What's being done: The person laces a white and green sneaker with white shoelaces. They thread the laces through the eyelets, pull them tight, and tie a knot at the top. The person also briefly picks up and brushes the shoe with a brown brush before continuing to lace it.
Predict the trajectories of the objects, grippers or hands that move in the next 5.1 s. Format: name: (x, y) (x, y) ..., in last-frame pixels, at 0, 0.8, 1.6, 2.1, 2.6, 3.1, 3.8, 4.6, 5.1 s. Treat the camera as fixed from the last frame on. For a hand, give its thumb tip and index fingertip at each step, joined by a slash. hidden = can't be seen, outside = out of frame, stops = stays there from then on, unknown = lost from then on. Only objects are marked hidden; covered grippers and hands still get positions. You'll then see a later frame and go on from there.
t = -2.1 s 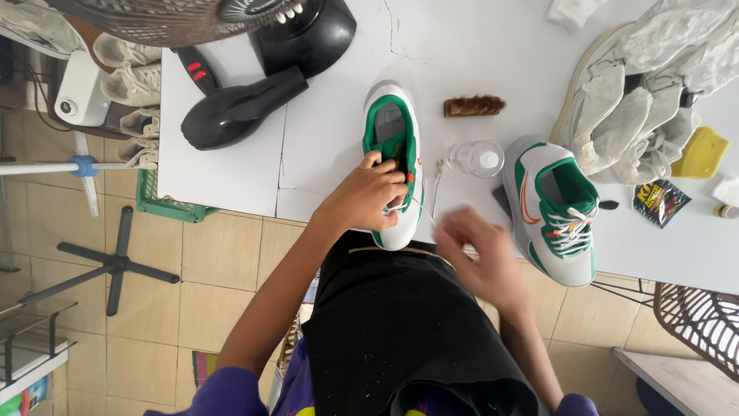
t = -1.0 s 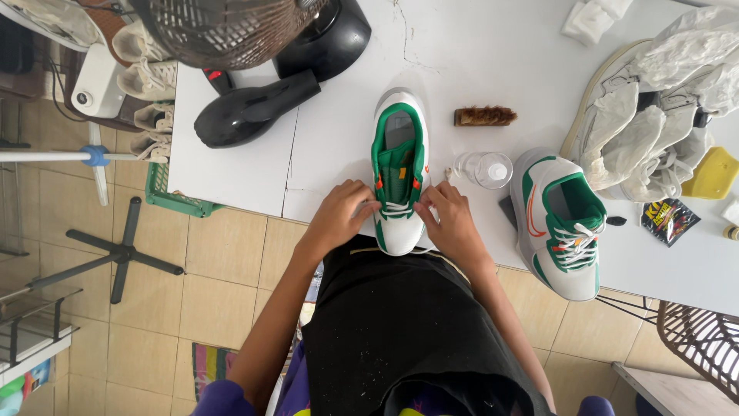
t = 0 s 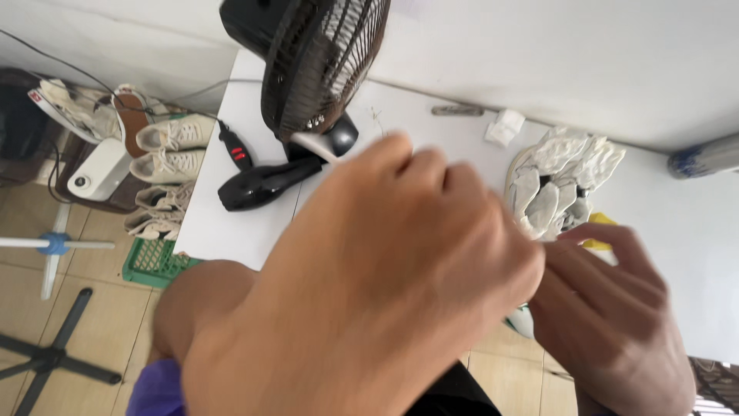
white and green sneaker: (379, 236) (379, 236) (379, 236) (376, 236) (377, 237) (378, 235) (378, 233) (378, 231) (381, 222)
white shoelace: (314, 147) (401, 299) (400, 286) (370, 256) (367, 257) (357, 247) (369, 251) (355, 265) (414, 265)
left hand: (450, 239)/(423, 292) (603, 131)/(569, 98) (536, 306)/(527, 287) (346, 249)/(348, 240) (361, 252)/(363, 244) (284, 252)/(282, 234) (342, 251)/(340, 263) (360, 256)/(352, 270) (395, 279)/(394, 274)
right hand: (539, 263)/(530, 298) (654, 117)/(660, 117) (602, 156)/(602, 152) (376, 254)/(379, 254) (365, 249)/(368, 252) (379, 269)/(385, 263) (395, 267)/(387, 258) (360, 269)/(359, 259) (454, 265)/(452, 266)

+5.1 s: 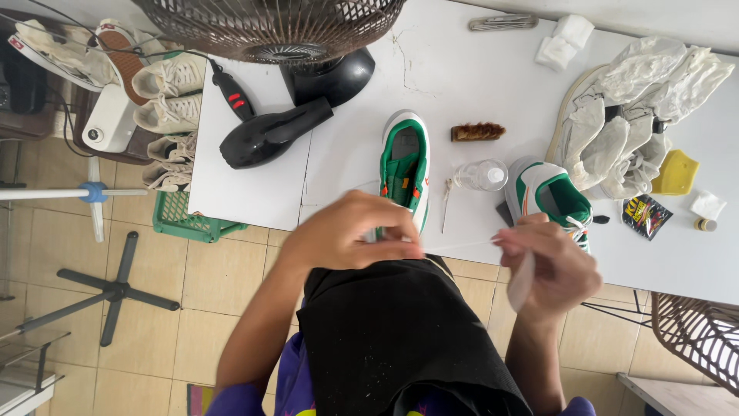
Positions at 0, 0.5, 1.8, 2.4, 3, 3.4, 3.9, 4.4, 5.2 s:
white shoelace: (445, 246) (398, 212) (404, 213) (402, 213) (407, 213) (402, 211) (396, 213) (462, 285) (434, 359)
left hand: (422, 268)/(420, 259) (377, 227)/(380, 196) (419, 204)/(408, 204) (406, 211)/(417, 203) (407, 218)/(410, 204) (372, 226)/(379, 212) (353, 217)/(350, 223) (386, 329)/(367, 366) (667, 283)/(652, 245)
right hand: (496, 244)/(493, 244) (429, 218)/(428, 216) (417, 217)/(421, 207) (414, 216)/(419, 206) (431, 216)/(431, 213) (480, 234)/(486, 222) (445, 239)/(452, 241) (534, 339)/(516, 328) (730, 176)/(718, 161)

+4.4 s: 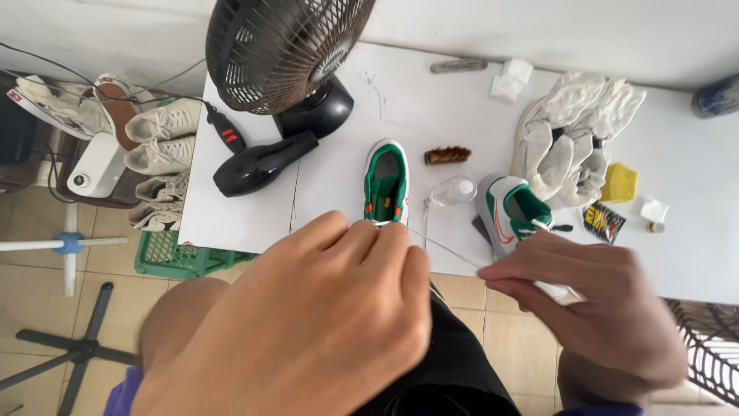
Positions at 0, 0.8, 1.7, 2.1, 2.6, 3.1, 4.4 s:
white shoelace: (436, 244) (414, 267) (385, 233) (374, 230) stops
left hand: (376, 280)/(362, 313) (538, 150)/(522, 124) (367, 265)/(370, 263) (369, 219)/(367, 211) (371, 218)/(366, 211) (365, 215)/(368, 212) (366, 221)/(361, 216)
right hand: (500, 289)/(484, 283) (590, 119)/(582, 111) (449, 198)/(451, 189) (377, 229)/(380, 231) (370, 225)/(370, 223) (371, 232)/(373, 233) (410, 240)/(390, 216)

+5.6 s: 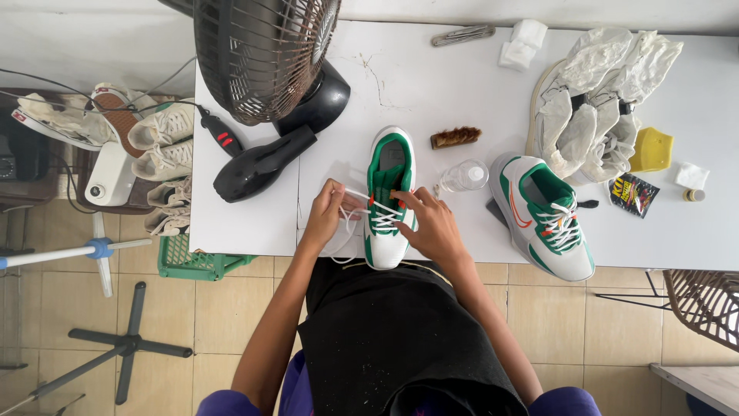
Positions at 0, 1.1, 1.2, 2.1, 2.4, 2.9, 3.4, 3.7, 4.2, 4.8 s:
left hand: (346, 193)/(349, 204) (362, 236)/(354, 238) (357, 239)/(350, 240) (403, 208)/(401, 208) (406, 207)/(403, 206) (400, 210)/(392, 208) (395, 210)/(388, 209) (390, 210)/(389, 206) (398, 212)/(398, 204) (397, 211)/(398, 199)
right hand: (399, 233)/(391, 207) (450, 253)/(453, 253) (447, 234)/(451, 232) (403, 223)/(409, 222) (402, 221)/(406, 225) (403, 219)/(400, 224) (398, 210)/(411, 210) (400, 203)/(406, 206) (415, 220)/(422, 215) (409, 201)/(411, 203)

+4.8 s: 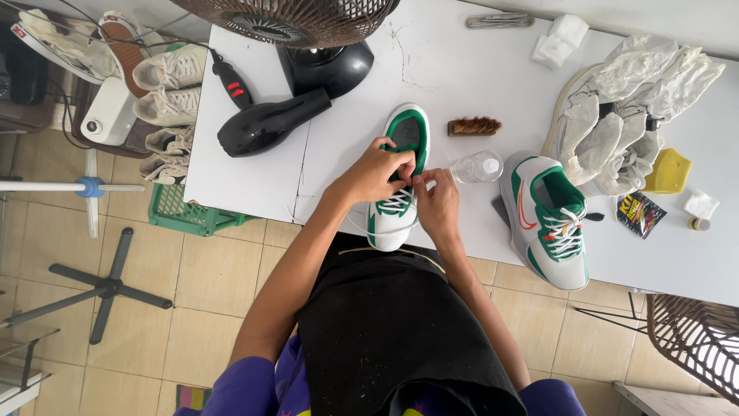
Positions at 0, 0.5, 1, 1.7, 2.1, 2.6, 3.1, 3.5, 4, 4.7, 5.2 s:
white shoelace: (396, 202) (399, 193) (395, 197) (439, 197) (404, 223) (404, 230) (415, 208) (393, 194) stops
left hand: (406, 192)/(410, 181) (371, 167)/(373, 159) (378, 181)/(374, 182) (368, 206)/(379, 254) (509, 120)/(505, 71) (507, 99)/(483, 72) (370, 273)/(389, 260) (421, 168)/(423, 152) (419, 175)/(426, 155) (413, 163)/(412, 152) (399, 176)/(396, 172)
right hand: (420, 184)/(421, 187) (502, 206)/(494, 202) (432, 183)/(430, 184) (474, 215)/(457, 210) (542, 112)/(553, 108) (586, 79)/(586, 77) (519, 136)/(507, 126) (390, 219)/(392, 213) (416, 198)/(415, 197) (406, 188)/(413, 182) (412, 192)/(417, 178)

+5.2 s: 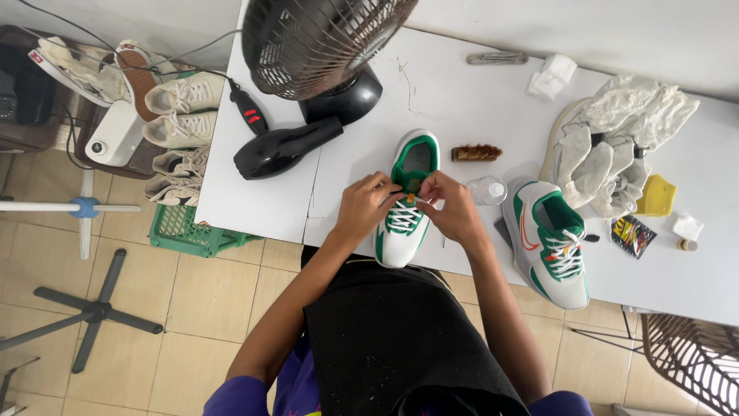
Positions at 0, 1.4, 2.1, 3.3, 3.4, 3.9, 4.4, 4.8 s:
white shoelace: (403, 216) (415, 205) (399, 212) (391, 209) (392, 209) (400, 202) (398, 208) (397, 214)
left hand: (406, 198)/(403, 194) (350, 227)/(338, 231) (400, 210)/(391, 199) (390, 191)/(391, 181) (386, 188)/(387, 182) (369, 203)/(373, 198) (387, 185)/(390, 185) (389, 183)/(387, 190)
right hand: (418, 213)/(423, 200) (421, 171)/(390, 185) (401, 216)/(400, 206) (394, 186)/(397, 191) (392, 185)/(398, 186) (401, 172)/(407, 179) (402, 189)/(402, 188) (399, 188)/(401, 187)

